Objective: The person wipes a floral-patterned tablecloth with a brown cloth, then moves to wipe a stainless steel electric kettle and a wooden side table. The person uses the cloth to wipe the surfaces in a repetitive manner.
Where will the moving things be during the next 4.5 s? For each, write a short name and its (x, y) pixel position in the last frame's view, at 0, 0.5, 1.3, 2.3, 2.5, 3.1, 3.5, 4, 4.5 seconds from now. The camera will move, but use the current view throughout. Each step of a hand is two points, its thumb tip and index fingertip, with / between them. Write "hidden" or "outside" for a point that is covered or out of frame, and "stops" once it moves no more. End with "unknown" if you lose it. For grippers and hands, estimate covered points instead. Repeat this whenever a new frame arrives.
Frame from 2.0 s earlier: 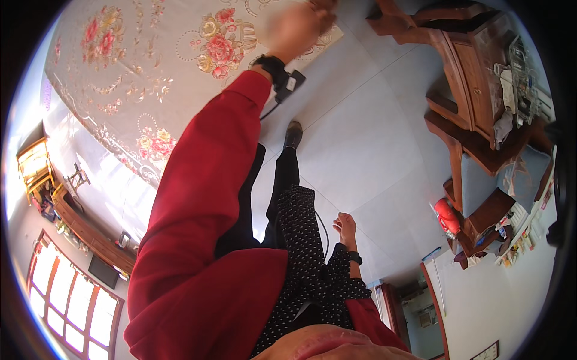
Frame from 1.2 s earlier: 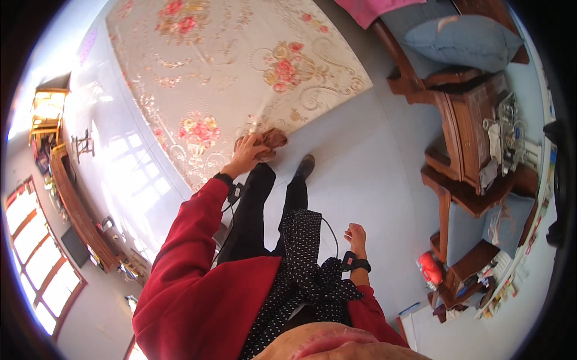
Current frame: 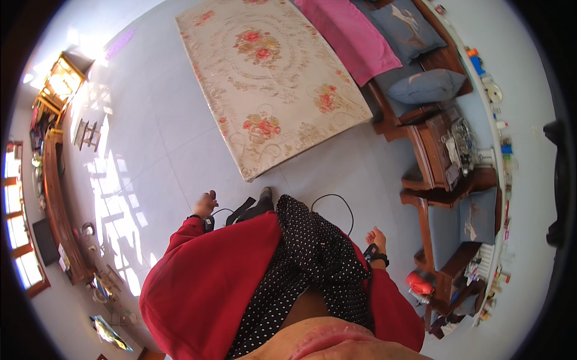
brown cleaning cloth: (211, 195) (257, 183) (372, 203) (388, 198) (385, 200) (392, 190) (404, 201) (381, 213) (383, 200)
left hand: (216, 201)/(211, 201) (256, 193)/(261, 184) (370, 208)/(375, 194) (386, 162)/(385, 158) (393, 163)/(392, 161) (406, 161)/(404, 159) (414, 170)/(415, 166) (388, 187)/(387, 189) (378, 163)/(374, 152)
right hand: (375, 226)/(372, 228) (385, 222)/(383, 224) (382, 204)/(378, 198) (416, 209)/(410, 202) (410, 209)/(406, 204) (410, 214)/(408, 207) (445, 217)/(439, 204) (391, 218)/(384, 211) (412, 216)/(407, 207)

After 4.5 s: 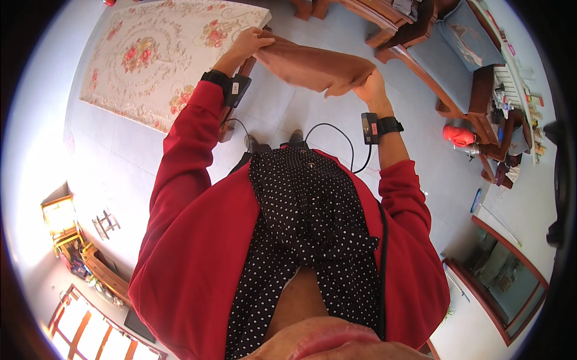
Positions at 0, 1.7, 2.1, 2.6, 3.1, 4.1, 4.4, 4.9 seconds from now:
brown cleaning cloth: (316, 68) (174, 60) (155, 65) (202, 86) (190, 83) (204, 84) (206, 85) (202, 65)
left hand: (273, 41)/(266, 35) (128, 78)/(127, 77) (140, 103)/(138, 100) (202, 132)/(201, 129) (184, 132)/(184, 129) (190, 114)/(182, 123) (193, 113)/(191, 117) (213, 72)/(203, 67)
right hand: (367, 62)/(353, 56) (213, 9)/(216, 4) (204, 25)/(201, 24) (247, 75)/(247, 73) (235, 60)/(235, 59) (223, 74)/(220, 70) (227, 85)/(226, 83) (244, 82)/(247, 83)

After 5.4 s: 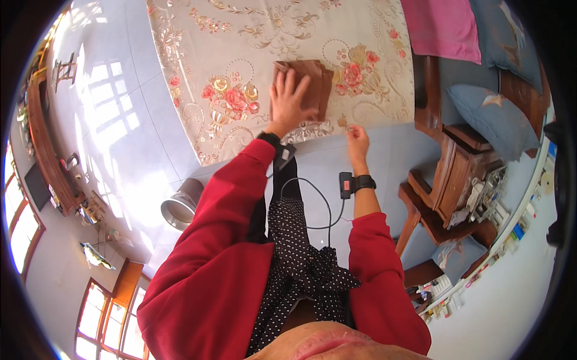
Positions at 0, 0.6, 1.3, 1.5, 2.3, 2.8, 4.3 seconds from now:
brown cleaning cloth: (304, 88) (195, 34) (358, 9) outside (300, 123) (231, 7) (403, 106)
left hand: (313, 112)/(309, 80) (214, 31)/(198, 23) (356, 29)/(372, 20) outside (296, 137)/(310, 121) (235, 7)/outside (399, 119)/(408, 109)
right hand: (344, 131)/(349, 126) (344, 125)/(361, 122) (345, 126)/(363, 122) (345, 126)/(364, 122) (351, 126)/(369, 120) (354, 126)/(372, 123) (386, 182)/(386, 182)

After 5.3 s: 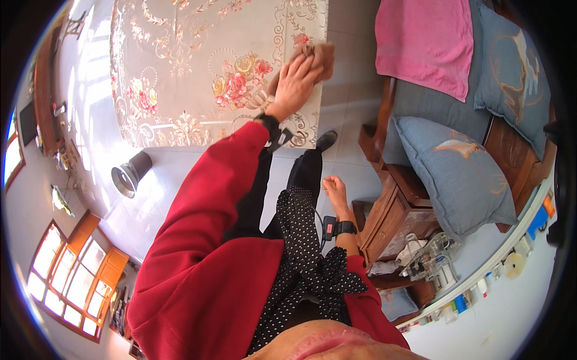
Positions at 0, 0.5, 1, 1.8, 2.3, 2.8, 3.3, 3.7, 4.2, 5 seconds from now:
brown cleaning cloth: (308, 65) (275, 101) (289, 73) outside outside outside (239, 2) outside (206, 1) (185, 32)
left hand: (310, 82)/(320, 68) (285, 120)/(285, 103) (303, 90)/(297, 70) outside outside (238, 46)/(218, 53) (242, 42)/(219, 49) (242, 41)/(220, 48) (244, 41)/(221, 48) (251, 41)/(226, 47)
right hand: (323, 179)/(324, 179) (359, 168)/(360, 169) (360, 142)/(361, 142) (377, 41)/(379, 43) outside outside (246, 4)/(233, 7) outside (214, 1)/(202, 6) (192, 31)/(181, 39)

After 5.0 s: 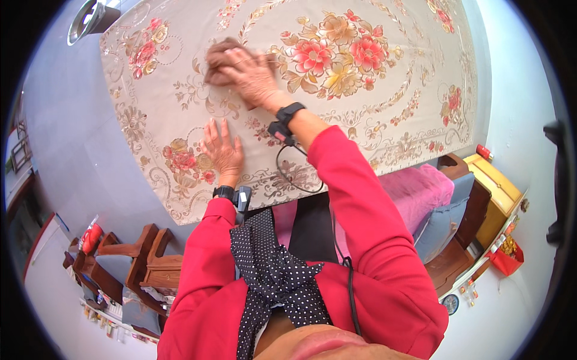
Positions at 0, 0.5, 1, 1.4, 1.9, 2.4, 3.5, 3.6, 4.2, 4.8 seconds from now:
brown cleaning cloth: (234, 67) (399, 31) (263, 12) (397, 4) (214, 5) outside (439, 22) (443, 30) (288, 18) (444, 63)
left hand: (237, 138)/(223, 120) (234, 141)/(222, 122) (239, 73)/(224, 56) (239, 67)/(223, 52) (238, 72)/(222, 56) (237, 72)/(222, 55) (231, 73)/(216, 56) (231, 73)/(216, 56) (231, 71)/(217, 54) (231, 68)/(216, 52)
right hand: (236, 76)/(226, 65) (390, 27)/(395, 18) (264, 25)/(254, 11) outside (217, 16)/(201, 6) outside (433, 19)/(435, 10) (437, 24)/(438, 15) (288, 27)/(280, 18) (440, 57)/(441, 49)

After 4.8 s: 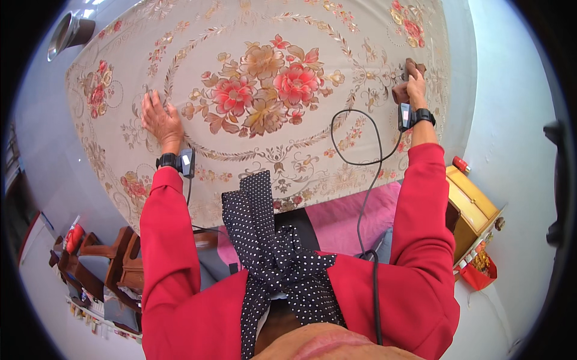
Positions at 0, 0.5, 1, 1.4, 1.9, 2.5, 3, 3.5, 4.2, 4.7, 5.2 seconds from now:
brown cleaning cloth: (409, 79) (250, 92) (406, 115) (259, 136) (401, 97) (417, 129) (270, 171) (407, 125) (256, 186) (364, 146) (432, 139)
left hand: (169, 104)/(155, 90) (178, 118)/(162, 104) (210, 155)/(195, 142) (208, 153)/(194, 141) (205, 153)/(191, 140) (210, 182)/(196, 180) (220, 177)/(206, 171) (220, 176)/(205, 171) (213, 173)/(205, 167) (208, 177)/(201, 169) (202, 182)/(194, 173)
right hand: (405, 73)/(408, 64) (254, 103)/(245, 89) (401, 111)/(406, 101) (259, 152)/(252, 138) (393, 99)/(393, 84) (416, 129)/(419, 117) (269, 181)/(264, 172) (402, 128)/(405, 117) (258, 196)/(251, 188) (358, 151)/(364, 140) (432, 139)/(436, 134)

